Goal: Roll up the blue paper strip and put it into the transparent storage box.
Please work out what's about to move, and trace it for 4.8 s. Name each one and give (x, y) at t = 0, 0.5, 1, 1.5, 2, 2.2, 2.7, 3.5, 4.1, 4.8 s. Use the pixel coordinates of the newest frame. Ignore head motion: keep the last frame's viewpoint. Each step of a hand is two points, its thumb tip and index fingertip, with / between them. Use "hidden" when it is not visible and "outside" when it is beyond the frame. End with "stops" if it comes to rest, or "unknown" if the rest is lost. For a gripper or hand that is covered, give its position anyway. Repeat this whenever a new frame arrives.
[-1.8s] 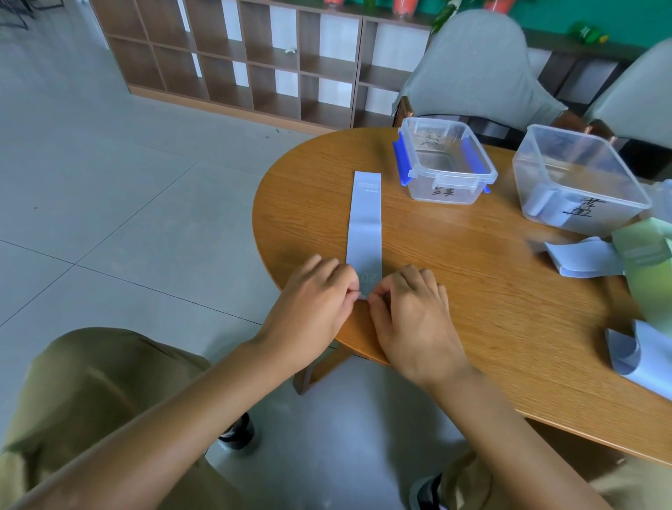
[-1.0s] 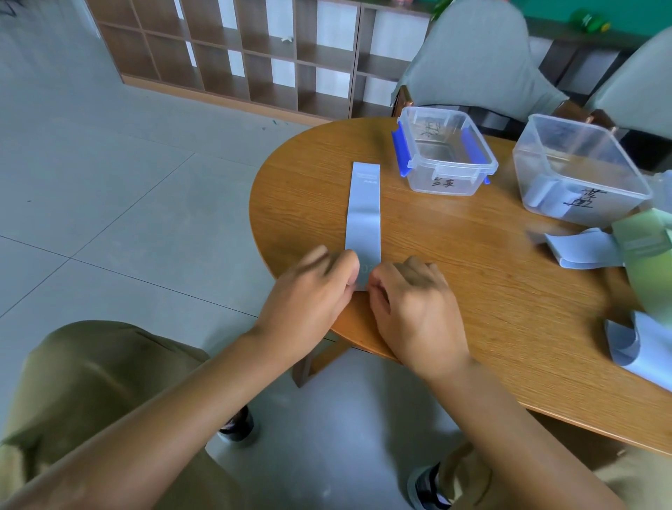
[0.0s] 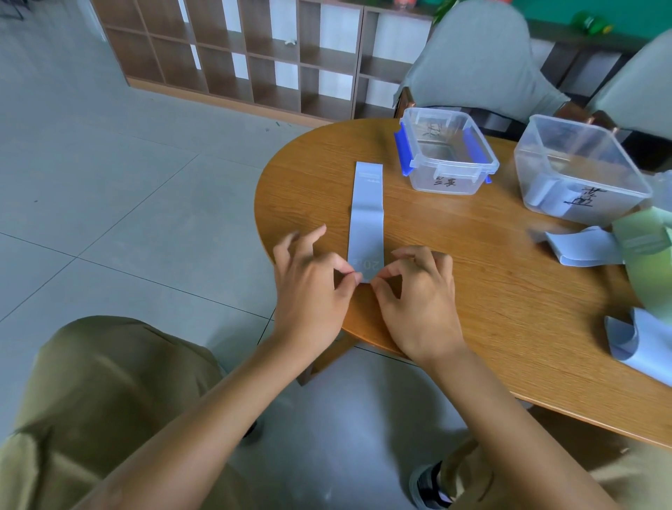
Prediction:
blue paper strip: (366, 221) (368, 220) (368, 204) (365, 198) (363, 198) (363, 191) (374, 213) (379, 244) (379, 242) (378, 227)
left hand: (356, 275)/(351, 278) (352, 261)/(346, 255) (347, 224)/(348, 209) (342, 195)/(347, 177) (324, 195)/(341, 186) (350, 226)/(361, 219) (362, 248)/(367, 241) (361, 289)/(370, 268) (339, 302)/(359, 275) (369, 254)/(363, 232)
right hand: (378, 277)/(381, 279) (380, 262)/(387, 246) (384, 230)/(388, 215) (373, 191)/(390, 191) (377, 177)/(392, 184) (379, 175)/(395, 185) (417, 199)/(418, 206) (415, 290)/(417, 277) (404, 313)/(392, 285) (390, 258)/(393, 233)

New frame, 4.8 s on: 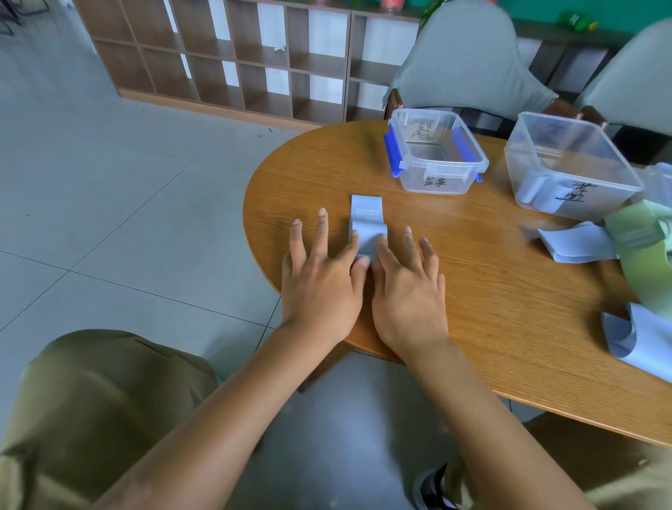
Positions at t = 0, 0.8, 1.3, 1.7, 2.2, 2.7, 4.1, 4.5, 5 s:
blue paper strip: (368, 229) (363, 218) (365, 216) (371, 236) (380, 258) (380, 260) (377, 260) (375, 254) (373, 244)
left hand: (360, 257)/(354, 236) (358, 208)/(338, 194) (360, 243)/(363, 230) (359, 261)/(364, 248) (362, 284)/(371, 269) (353, 298)/(355, 252) (346, 310)/(365, 279) (357, 292)/(359, 258) (370, 264)/(361, 236)
right hand: (381, 261)/(383, 235) (376, 216)/(381, 189) (378, 209)/(386, 192) (415, 266)/(406, 250) (412, 304)/(402, 270) (407, 312)/(403, 264) (404, 315)/(388, 274) (392, 295)/(387, 256) (386, 263)/(386, 233)

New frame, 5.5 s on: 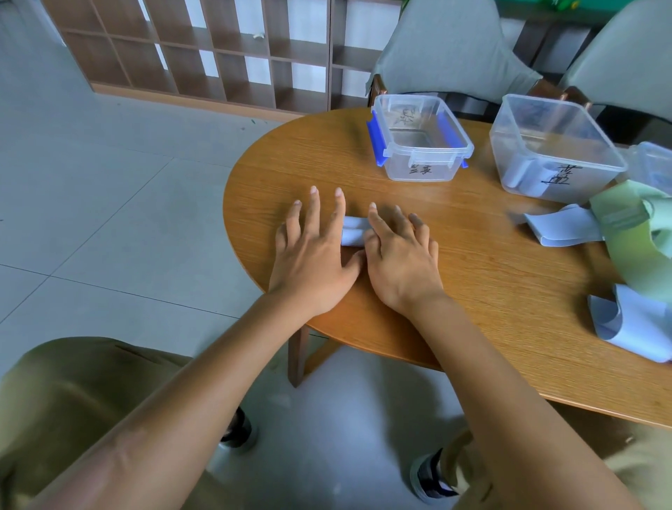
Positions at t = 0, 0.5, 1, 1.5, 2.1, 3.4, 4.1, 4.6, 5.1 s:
blue paper strip: (355, 232) (355, 228) (359, 228) (360, 230) (363, 228) (365, 214) (546, 121) (557, 117) (526, 134)
left hand: (359, 251)/(339, 193) (347, 245)/(348, 225) (345, 247)/(351, 226) (342, 248)/(337, 211) (336, 247)/(346, 211) (357, 220)/(353, 203) (360, 222)/(356, 197) stops
right hand: (372, 233)/(373, 204) (369, 215)/(379, 184) (391, 246)/(378, 225) (381, 260)/(375, 240) (384, 258)/(377, 217) (379, 217)/(381, 202) (573, 114)/(576, 107) (581, 109)/(580, 100) (541, 128)/(543, 116)

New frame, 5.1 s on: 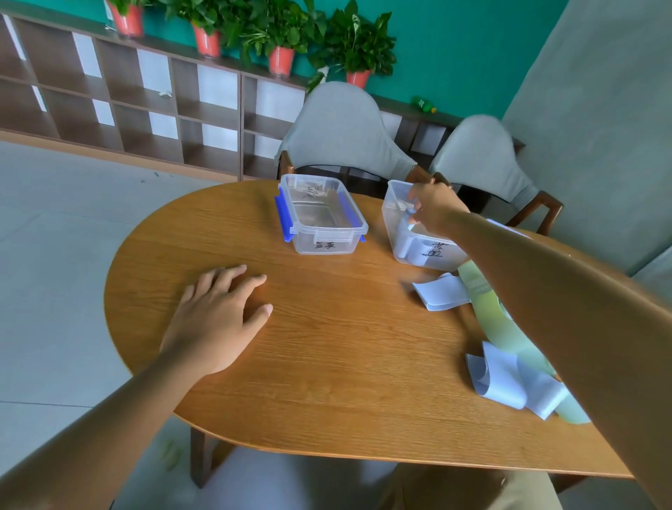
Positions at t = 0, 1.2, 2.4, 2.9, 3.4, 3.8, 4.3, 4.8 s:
blue paper strip: (407, 216) (406, 220) (410, 232) stops
blue paper strip: (441, 292) (441, 292) hidden (433, 292) (399, 323) (382, 325) (385, 279) (354, 282)
left hand: (268, 303)/(263, 274) (269, 301)/(262, 272) (267, 302)/(260, 274) (267, 301)/(260, 274) (331, 320)/(336, 308) (368, 294)/(371, 304) (374, 189)/(375, 205) (325, 148)/(325, 161)
right hand: (417, 212)/(418, 203) (418, 218)/(405, 202) (410, 282)/(417, 270) (401, 310)/(400, 294) (365, 332)/(377, 309) (381, 319)/(414, 276) (380, 328)/(396, 286) (363, 332)/(376, 290)

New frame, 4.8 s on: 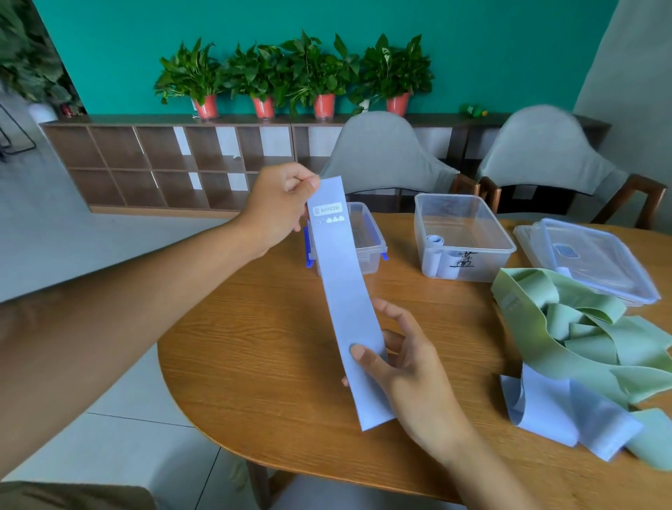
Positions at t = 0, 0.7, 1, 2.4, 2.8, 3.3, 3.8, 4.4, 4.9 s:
blue paper strip: (349, 300) (301, 318) (288, 325) (291, 330) (291, 334) (292, 334) (291, 334) (293, 332) (293, 328)
left hand: (311, 177)/(316, 189) (280, 225)/(282, 233) (271, 234)/(277, 240) (281, 408)/(273, 408) (279, 414)/(272, 417) (276, 403)/(264, 398) (267, 406)/(260, 416) (278, 411)/(269, 413) (276, 394)/(272, 390)
right hand: (354, 349)/(367, 306) (314, 387)/(307, 375) (300, 404)/(290, 387) (306, 406)/(306, 403) (305, 411)/(309, 411) (305, 406)/(303, 389) (309, 407)/(309, 417) (299, 410)/(301, 409) (299, 388)/(305, 365)

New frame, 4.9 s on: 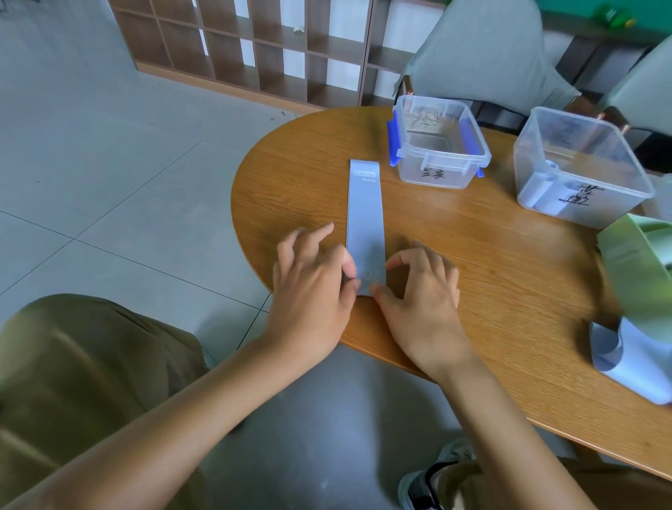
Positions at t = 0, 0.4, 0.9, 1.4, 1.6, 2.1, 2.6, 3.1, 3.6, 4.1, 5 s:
blue paper strip: (365, 227) (366, 219) (366, 208) (364, 202) (362, 199) (360, 206) (354, 217) (351, 218) (349, 219) (341, 221) (345, 215)
left hand: (352, 283)/(350, 278) (349, 256)/(346, 243) (345, 215)/(341, 197) (332, 216)/(347, 208) (359, 234)/(358, 228) (346, 242)/(349, 233) (335, 257)/(341, 250) (333, 258)/(341, 242) (313, 266)/(334, 226) (315, 265)/(338, 235) (322, 262)/(333, 243)
right hand: (376, 283)/(386, 262) (382, 257)/(382, 231) (380, 219)/(393, 203) (390, 209)/(400, 186) (386, 198)/(402, 181) (416, 238)/(398, 225) (388, 274)/(374, 258) (382, 272)/(371, 256) (369, 274)/(364, 252) (370, 280)/(367, 249) (351, 271)/(361, 244)

